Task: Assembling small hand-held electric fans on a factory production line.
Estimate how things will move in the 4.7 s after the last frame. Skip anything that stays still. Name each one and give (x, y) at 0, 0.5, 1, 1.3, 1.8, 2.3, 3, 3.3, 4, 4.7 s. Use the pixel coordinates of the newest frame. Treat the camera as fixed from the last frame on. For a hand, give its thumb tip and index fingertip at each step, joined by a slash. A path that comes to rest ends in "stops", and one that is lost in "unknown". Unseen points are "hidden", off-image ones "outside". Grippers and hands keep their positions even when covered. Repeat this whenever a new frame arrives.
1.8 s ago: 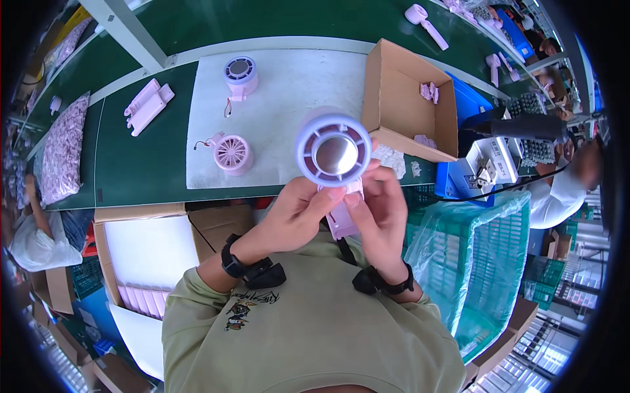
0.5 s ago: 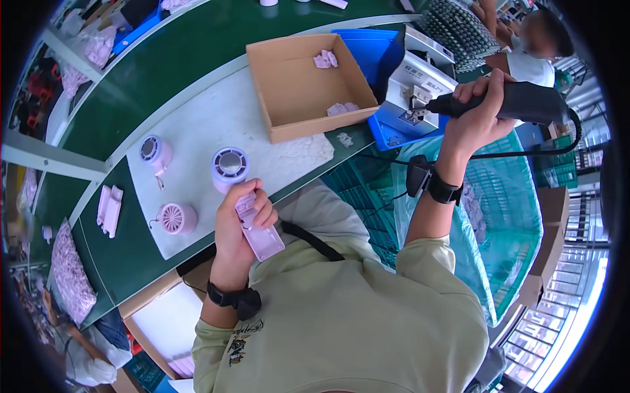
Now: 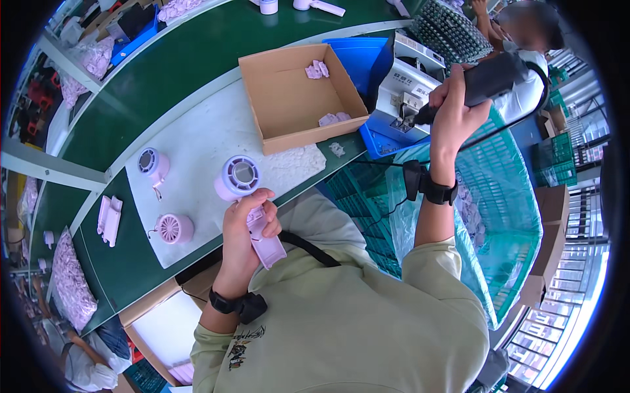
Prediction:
pink hand-held fan with lilac ring: (250, 206) (200, 244) (181, 259) (166, 263) (191, 176) (114, 86) stops
black electric screwdriver: (474, 86) (359, 202) (340, 191) (338, 208) (430, 149) (434, 94) (406, 36) stops
pink fan head with wires: (174, 229) (174, 229) (174, 229) (174, 229) (174, 229) (174, 229) (174, 229) (184, 216) (216, 181) (233, 172)
pink fan handle shell: hidden hidden hidden hidden hidden hidden (120, 209) (112, 212) (138, 219) (202, 211)
left hand: (259, 198)/(271, 198) (297, 169)/(314, 177) (295, 175)/(311, 181) (293, 181)/(307, 184) (253, 144)/(265, 152) (156, 85)/(152, 88) (124, 224)/(110, 214) (111, 227)/(99, 219) (131, 218)/(125, 207) (206, 204)/(218, 195)
right hand: (459, 71)/(464, 71) (453, 134)/(420, 110) (416, 127)/(391, 110) (434, 154)/(394, 136) (486, 133)/(459, 108) (420, 80)/(417, 72) (197, 217)/(181, 179) (198, 228)/(183, 195) (227, 192)/(220, 157) (245, 195)/(239, 151)

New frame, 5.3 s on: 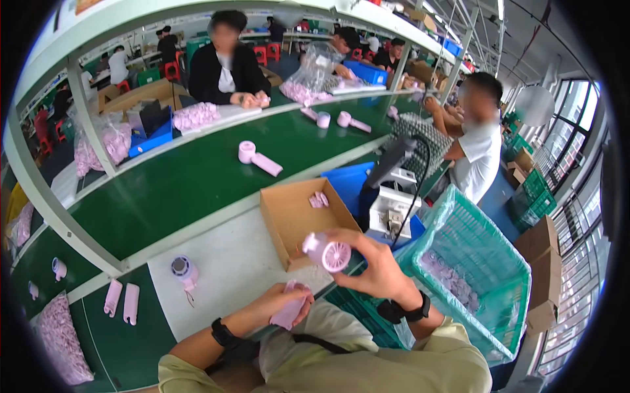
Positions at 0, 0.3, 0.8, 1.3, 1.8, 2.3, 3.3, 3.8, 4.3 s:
pink fan head with wires: (332, 254) (309, 283) (316, 291) (317, 286) (310, 285) (284, 251) (274, 249) (281, 252) (296, 255)
pink fan handle shell: (290, 306) (290, 313) (286, 315) (284, 314) (279, 315) (293, 297) (284, 292) (285, 298) (283, 280)
left hand: (308, 294)/(312, 303) (307, 295)/(312, 301) (309, 298)/(309, 306) (296, 291)/(300, 305) (290, 288)/(296, 302) (284, 267)/(305, 269) (287, 279)/(297, 262) (291, 285)/(304, 274) (290, 283)/(294, 270)
right hand: (338, 279)/(329, 246) (322, 296)/(299, 275) (331, 298)/(305, 286) (330, 285)/(309, 283) (318, 291)/(298, 288) (422, 386)/(438, 379) (351, 306)/(342, 292) (294, 271)/(278, 237) (300, 267)/(301, 239)

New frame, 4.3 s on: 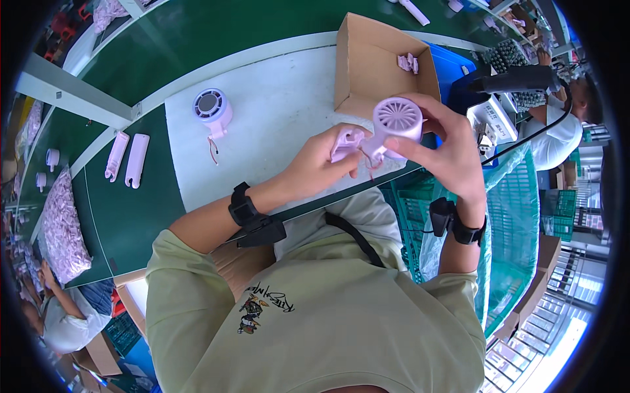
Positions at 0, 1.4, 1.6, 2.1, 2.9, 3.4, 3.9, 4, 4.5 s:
pink fan head with wires: (397, 121) (335, 81) (328, 83) (323, 82) (312, 87) (334, 89) (359, 120) (365, 124) (410, 133)
pink fan handle shell: (346, 144) (335, 143) (334, 135) (340, 144) (333, 139) (352, 168) (356, 191) (362, 195) (423, 192)
small pink plastic hinge cover: hidden hidden hidden hidden (408, 62) (363, 132) (358, 160) (363, 165) (420, 171)
left hand: (356, 151)/(364, 136) (354, 136)/(360, 116) (347, 137)/(349, 110) (347, 135)/(351, 98) (329, 129)/(335, 99) (350, 151)/(362, 117) (360, 182)/(383, 145) (367, 181)/(388, 149) (428, 166)/(427, 142)
right hand: (394, 140)/(400, 101) (358, 120)/(374, 102) (331, 136)/(344, 120) (347, 136)/(347, 125) (413, 60)/(420, 60) (378, 152)/(367, 132) (374, 187)/(370, 172) (378, 189)/(375, 176) (419, 182)/(399, 184)

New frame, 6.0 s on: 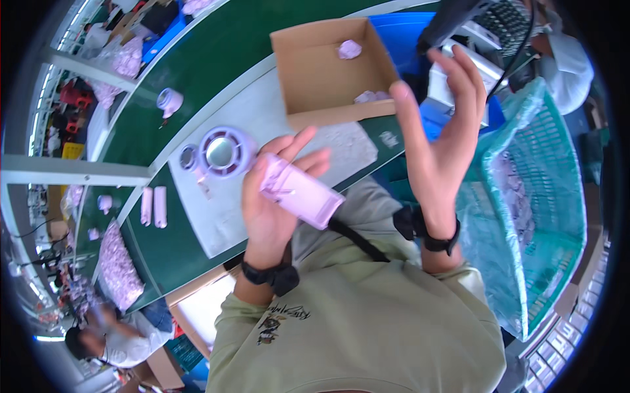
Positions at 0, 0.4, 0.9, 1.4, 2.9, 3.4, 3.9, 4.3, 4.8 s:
black electric screwdriver: (451, 20) (496, 30) (537, 91) (532, 158) (441, 201) (403, 239) (392, 235) (405, 233) (387, 246)
pink fan head with wires: (226, 152) (277, 193) (322, 176) (334, 160) (343, 154) (329, 155) (331, 153) (328, 151) (317, 150)
pink fan handle shell: (301, 192) (307, 248) (334, 240) (352, 229) (370, 234) (365, 231) (367, 229) (365, 229) (359, 224)
small pink plastic hinge cover: (275, 175) hidden hidden hidden (355, 204) (351, 199) (352, 197) hidden hidden
left hand: (256, 164)/(290, 137) (296, 205)/(327, 193) (336, 199)/(364, 202) (352, 181)/(377, 189) (354, 186)/(394, 194) (343, 176)/(385, 183) (347, 176)/(385, 182) (347, 175)/(380, 181) (341, 173)/(370, 179)
right hand: (389, 101)/(418, 71) (458, 22)/(469, 13) (518, 67)/(529, 57) (548, 123)/(541, 90) (520, 145)/(496, 89) (523, 194)/(501, 138) (515, 180)/(491, 125) (515, 180)/(502, 117) (510, 201)/(510, 146)

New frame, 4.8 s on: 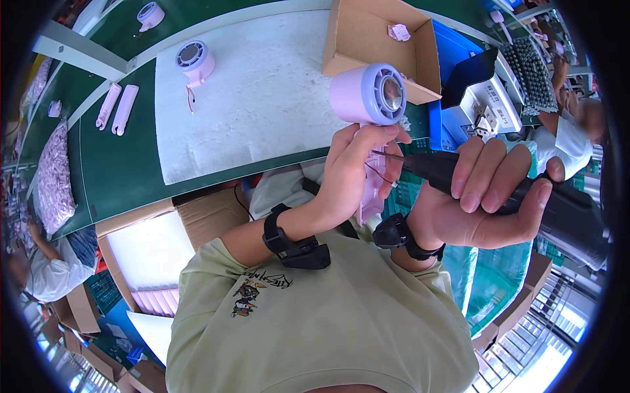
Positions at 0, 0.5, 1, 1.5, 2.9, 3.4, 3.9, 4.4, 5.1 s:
black electric screwdriver: (512, 193) (505, 186) (531, 160) (530, 122) (525, 53) stops
pink fan head with wires: (368, 94) (361, 87) outside outside stops
pink fan head with wires: (195, 61) (195, 61) (195, 61) (195, 61) (249, 70) (257, 82) (259, 79) (281, 89) (294, 108)
pink fan handle shell: (372, 187) (365, 182) (272, 11) outside stops
pink fan handle shell: (125, 109) (125, 109) (125, 109) (125, 109) (248, 140) (254, 158) (290, 146) (304, 163) (320, 179)
small pink plastic hinge cover: hidden hidden hidden hidden hidden (395, 32) (309, 100) (293, 131) (299, 123)
left hand: (387, 127)/(404, 145) (385, 122)/(400, 137) outside (128, 102)/(120, 94) (263, 111)/(281, 116) (235, 117)/(291, 102) (284, 129)/(306, 102) (299, 147)/(318, 118) (305, 140)/(336, 130)
right hand: (550, 198)/(567, 161) (546, 199)/(556, 154) (526, 144)/(526, 120) (520, 108)/(525, 106) (255, 91)/(256, 49) (396, 31)/(401, 29) (325, 99)/(321, 69) (306, 144)/(304, 124) (313, 168)/(303, 177)

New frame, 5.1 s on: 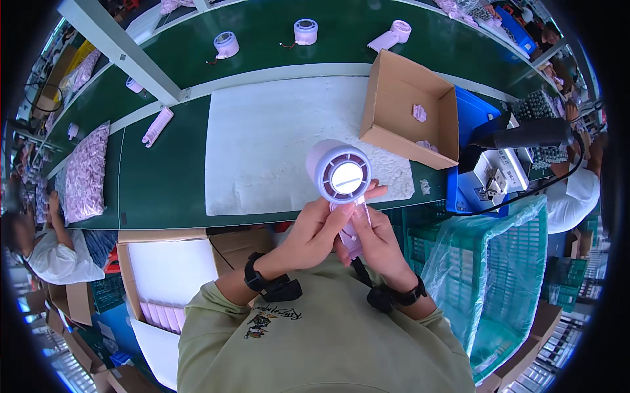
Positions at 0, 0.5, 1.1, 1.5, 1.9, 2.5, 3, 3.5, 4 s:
black electric screwdriver: (524, 134) (529, 121) (560, 206) (551, 214) (549, 204) (562, 226) (553, 208) (522, 241) (495, 241)
pink fan head with wires: (339, 172) (338, 133) (371, 170) (390, 178) (385, 178) (381, 182) (393, 179) (404, 175) (406, 174)
pink fan handle shell: (352, 232) (347, 214) (359, 233) (370, 235) (366, 236) (364, 238) (374, 237) (383, 236) (385, 238)
small pink plastic hinge cover: (341, 184) (347, 179) (372, 207) (385, 211) (381, 211) (377, 215) (387, 213) (397, 211) (397, 213)
left hand: (345, 199)/(369, 192) (340, 163)/(375, 167) (370, 191)/(386, 207) (384, 196)/(397, 213) (381, 199)/(394, 216) (380, 200)/(390, 216) unknown
right hand: (348, 222)/(338, 228) (517, 116)/(532, 116) (553, 183)/(550, 179) (551, 186)/(543, 188) (546, 177)/(533, 184) (565, 202)/(550, 210) (552, 182)/(540, 188) (561, 237)/(551, 212) (535, 235)/(518, 203)

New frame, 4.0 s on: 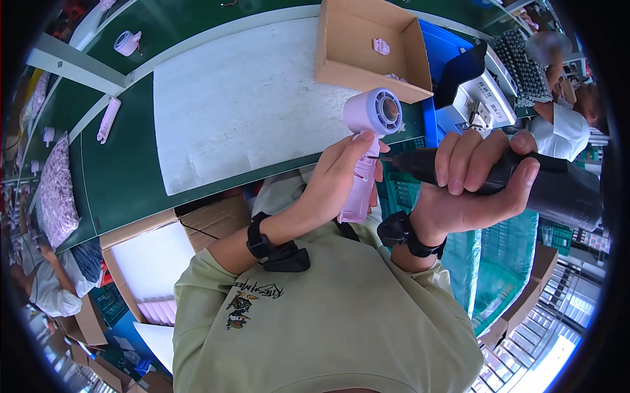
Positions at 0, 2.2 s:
black electric screwdriver: (502, 177) (512, 185)
pink fan head with wires: (374, 112) (390, 115)
pink fan handle shell: (359, 187) (370, 194)
small pink plastic hinge cover: (369, 155) (383, 160)
left hand: (366, 131)/(385, 153) (377, 136)/(402, 155)
right hand: (542, 173)/(516, 132) (561, 197)/(551, 151)

